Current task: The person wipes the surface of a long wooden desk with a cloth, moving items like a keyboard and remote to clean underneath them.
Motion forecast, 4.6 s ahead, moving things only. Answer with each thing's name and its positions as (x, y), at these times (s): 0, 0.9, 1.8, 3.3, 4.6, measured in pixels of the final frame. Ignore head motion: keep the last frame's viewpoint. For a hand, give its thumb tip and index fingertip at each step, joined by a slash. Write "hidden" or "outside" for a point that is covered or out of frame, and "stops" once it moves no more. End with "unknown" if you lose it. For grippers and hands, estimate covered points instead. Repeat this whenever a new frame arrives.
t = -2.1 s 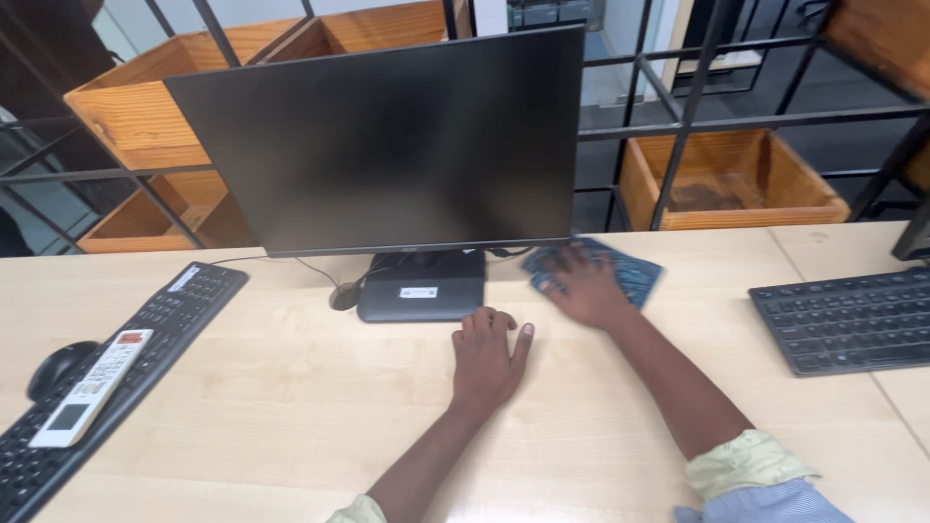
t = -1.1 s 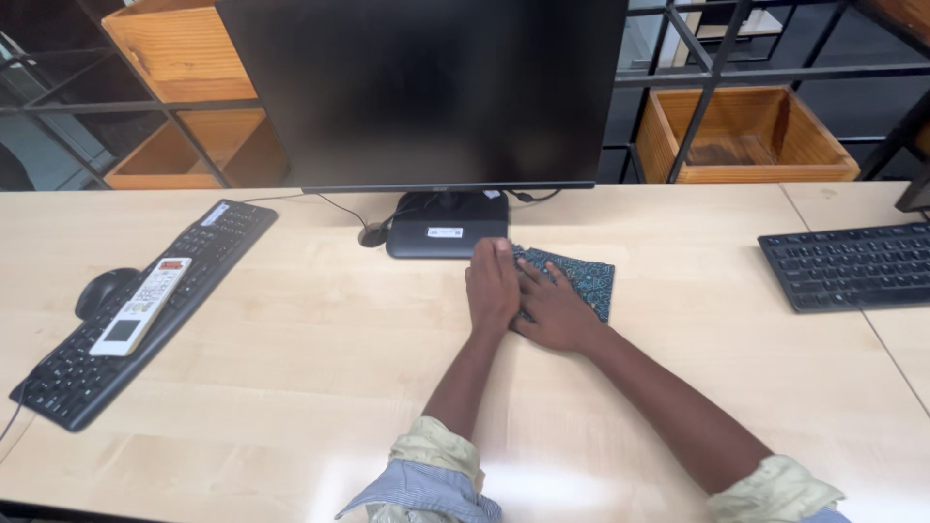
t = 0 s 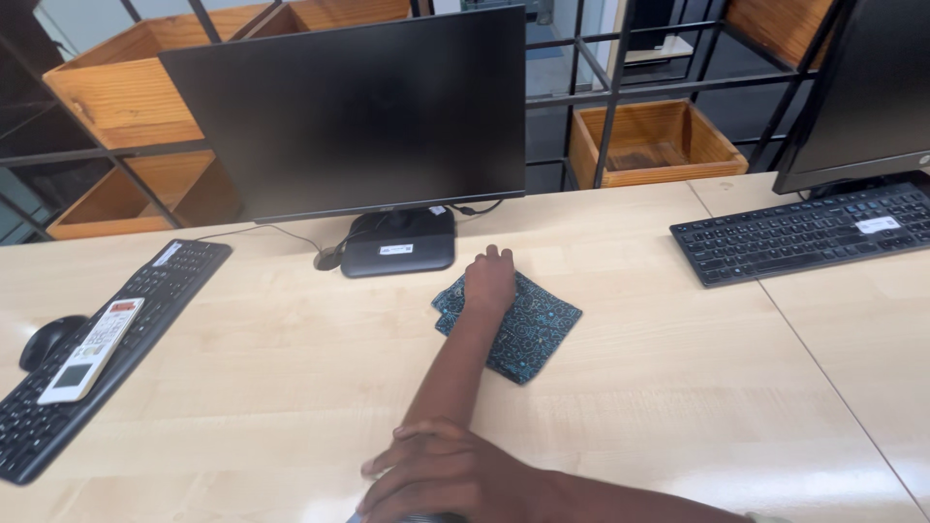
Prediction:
blue patterned cloth: (509, 323) (490, 310) (489, 371) (514, 375) (561, 482)
left hand: (512, 270)/(503, 261) (536, 307)/(511, 267) (537, 377)/(514, 321) (465, 292)/(461, 281) (469, 292)/(460, 278)
right hand: outside/(384, 511) (573, 254)/(572, 252) (572, 260)/(571, 259) (464, 382)/(475, 335) outside/(488, 499)

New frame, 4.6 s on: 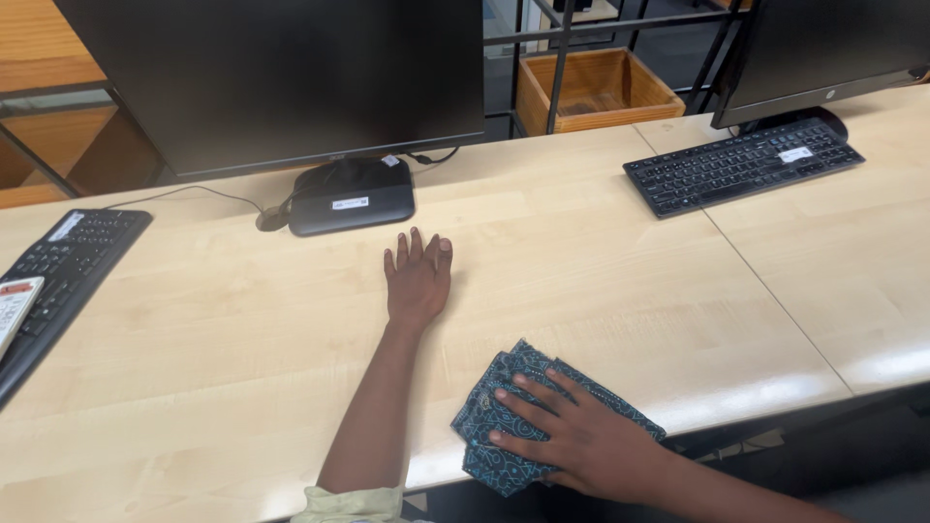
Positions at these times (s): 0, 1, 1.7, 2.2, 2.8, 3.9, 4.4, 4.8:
blue patterned cloth: (549, 418) (658, 397) (620, 350) (603, 302) (563, 266) (566, 209) (598, 178) (644, 167)
black keyboard with white sticker among the keys: (744, 167) (744, 167) (744, 167) (744, 167) (744, 167) (744, 167) (756, 158) (783, 163)
left hand: (448, 246)/(435, 235) (458, 261)/(427, 236) (483, 267)/(450, 238) (514, 283)/(489, 253) (518, 285)/(492, 253) (517, 194)/(494, 188) stops
right hand: (541, 490)/(489, 438) (629, 432)/(611, 400) (580, 365)/(576, 314) (566, 312)/(569, 268) (525, 285)/(527, 240) (531, 214)/(540, 183) (577, 175)/(582, 153) (613, 157)/(642, 139)

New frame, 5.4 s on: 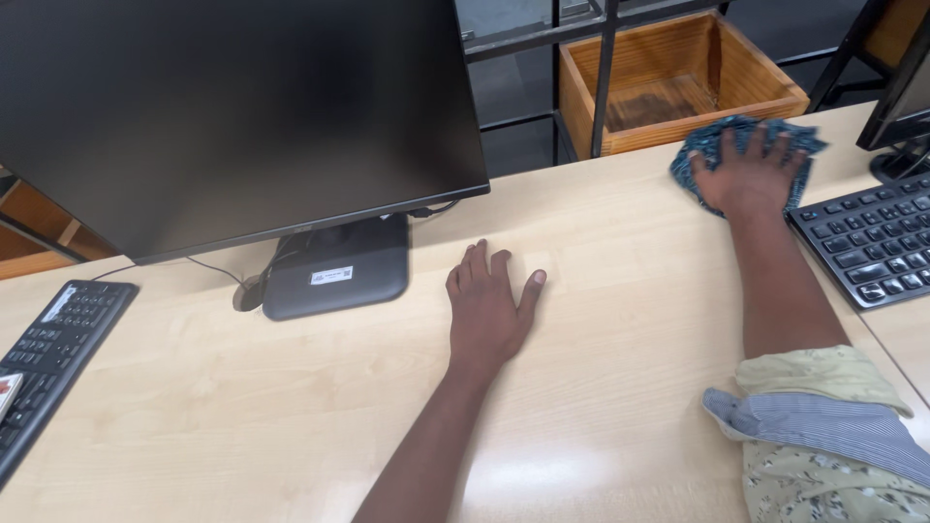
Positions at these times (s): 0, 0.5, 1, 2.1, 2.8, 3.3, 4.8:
blue patterned cloth: (744, 166) (722, 174) (541, 218) (607, 261) (673, 338) (725, 338) (542, 366)
left hand: (539, 276)/(501, 254) (538, 273)/(503, 253) (531, 267)/(487, 230) (505, 270)/(478, 245) (502, 298)/(487, 290) (514, 311)/(491, 285) (519, 323)/(509, 291)
right hand: (691, 155)/(725, 127) (661, 170)/(691, 137) (495, 230)/(504, 193) (553, 270)/(565, 223) (618, 351)/(637, 291) (663, 343)/(682, 284) (532, 364)/(529, 310)

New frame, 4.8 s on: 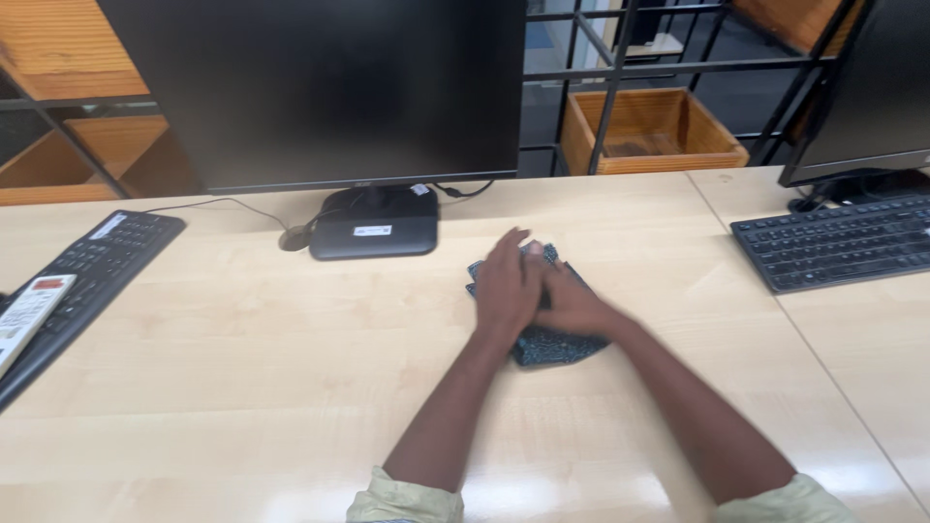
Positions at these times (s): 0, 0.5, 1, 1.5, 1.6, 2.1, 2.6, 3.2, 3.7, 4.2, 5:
blue patterned cloth: (538, 307) (513, 280) (499, 262) (452, 293) (471, 316) (484, 398) (526, 469) (514, 457) (547, 470) (703, 440) (659, 339)
left hand: (533, 250)/(525, 233) (549, 274)/(518, 237) (544, 260)/(516, 223) (507, 299)/(475, 252) (521, 322)/(488, 271) (534, 417)/(504, 344) (587, 505)/(552, 412) (443, 312)/(420, 286) (454, 317)/(426, 288) (452, 317)/(423, 284) (513, 285)/(491, 253)
right hand: (531, 302)/(531, 264) (589, 249)/(589, 233) (588, 254)/(586, 242) (590, 258)/(587, 248) (589, 259)/(587, 249) (589, 261)/(588, 254) (588, 262)/(586, 254) outside/(441, 452) outside/(476, 473) (633, 456)/(632, 388) (604, 356)/(608, 300)

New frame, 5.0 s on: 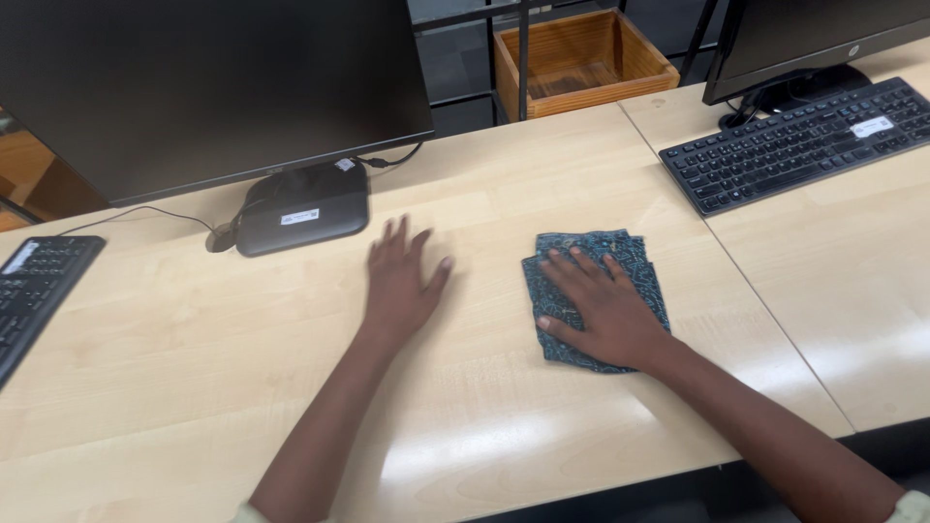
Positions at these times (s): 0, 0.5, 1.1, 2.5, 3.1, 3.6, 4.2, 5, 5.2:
blue patterned cloth: (596, 299) (567, 265) (593, 228) (652, 131) (536, 171) (510, 167) (621, 213) (766, 283) (772, 279)
black keyboard with white sticker among the keys: (806, 147) (806, 147) (806, 147) (806, 147) (806, 147) (806, 147) (806, 147) (879, 150) (864, 145)
left hand: (448, 262)/(424, 232) (485, 228)/(460, 201) (489, 226)/(463, 201) (523, 165)/(499, 160) (534, 163)/(504, 139) (532, 168)/(505, 131) (519, 175)/(508, 182) (721, 221)/(694, 190) (744, 208)/(719, 182)
right hand: (542, 323)/(546, 265) (523, 286)/(524, 239) (556, 232)/(565, 204) (603, 116)/(654, 99) (503, 187)/(503, 154) (481, 200)/(474, 164) (572, 225)/(583, 185) (736, 250)/(752, 250) (744, 243)/(760, 237)

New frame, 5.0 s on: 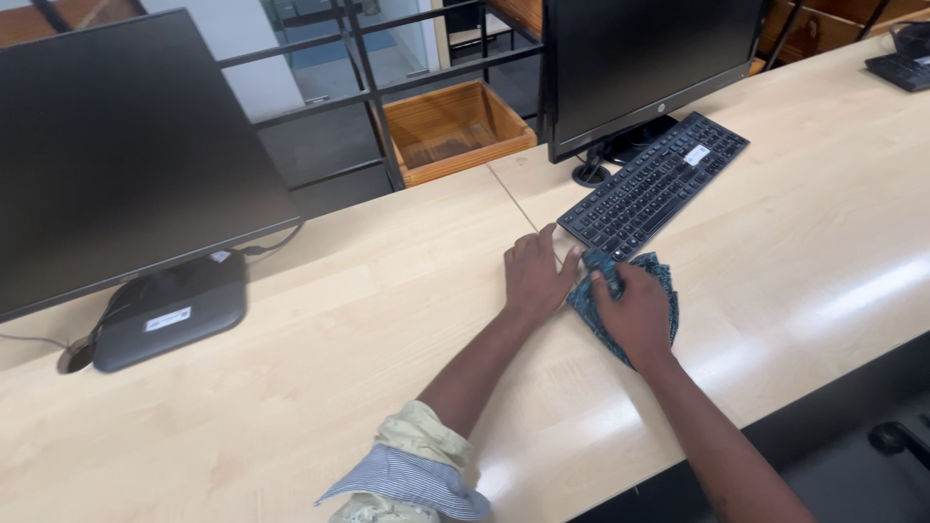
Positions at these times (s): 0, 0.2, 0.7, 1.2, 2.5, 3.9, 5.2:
blue patterned cloth: (626, 304) (632, 298) (606, 241) (546, 228) (524, 230) (678, 332) (576, 474)
black keyboard with white sticker among the keys: (654, 187) (653, 182) (671, 153) (667, 160) stops
left hand: (577, 252)/(552, 226) (596, 237)/(574, 216) (500, 242)/(485, 214) (482, 243)/(463, 222) (465, 211)/(454, 194) (512, 324)/(484, 285) (449, 449)/(413, 400)
right hand: (594, 277)/(610, 274) (602, 269)/(616, 261) (565, 234)/(577, 205) (506, 227)/(516, 195) (492, 242)/(488, 206) (616, 327)/(635, 281) (548, 522)/(524, 474)

